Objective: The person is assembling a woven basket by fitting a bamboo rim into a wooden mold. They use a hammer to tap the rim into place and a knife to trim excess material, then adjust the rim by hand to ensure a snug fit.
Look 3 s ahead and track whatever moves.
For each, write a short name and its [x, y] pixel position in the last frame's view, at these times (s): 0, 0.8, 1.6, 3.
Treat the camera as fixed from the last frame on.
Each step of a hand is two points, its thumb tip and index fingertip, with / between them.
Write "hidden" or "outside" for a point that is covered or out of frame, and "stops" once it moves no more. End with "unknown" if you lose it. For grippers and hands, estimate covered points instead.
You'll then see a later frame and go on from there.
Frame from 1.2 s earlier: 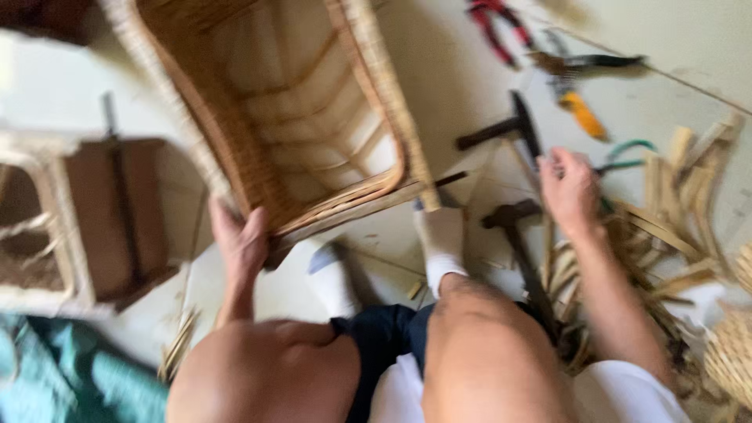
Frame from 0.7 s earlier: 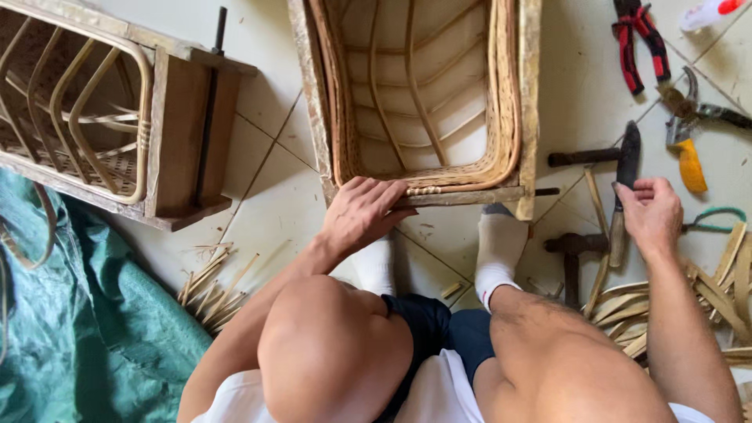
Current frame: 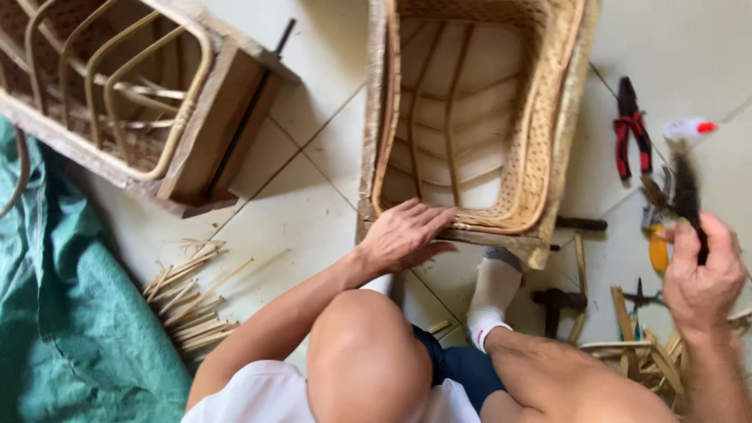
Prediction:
wooden mold with woven basket: [472, 118] [475, 102] [463, 98] [455, 104]
knife with wooden handle: [689, 211] [414, 18] [361, 58] [725, 18]
bamboo rim loop: [476, 100] [464, 82] [459, 70] [469, 92]
left hand: [449, 250]/[451, 208] [402, 157]/[353, 120] [404, 152]/[358, 112] [378, 164]/[339, 119]
right hand: [686, 235]/[688, 226] [413, 71]/[415, 52] [355, 38]/[364, 34] [732, 16]/[724, 50]

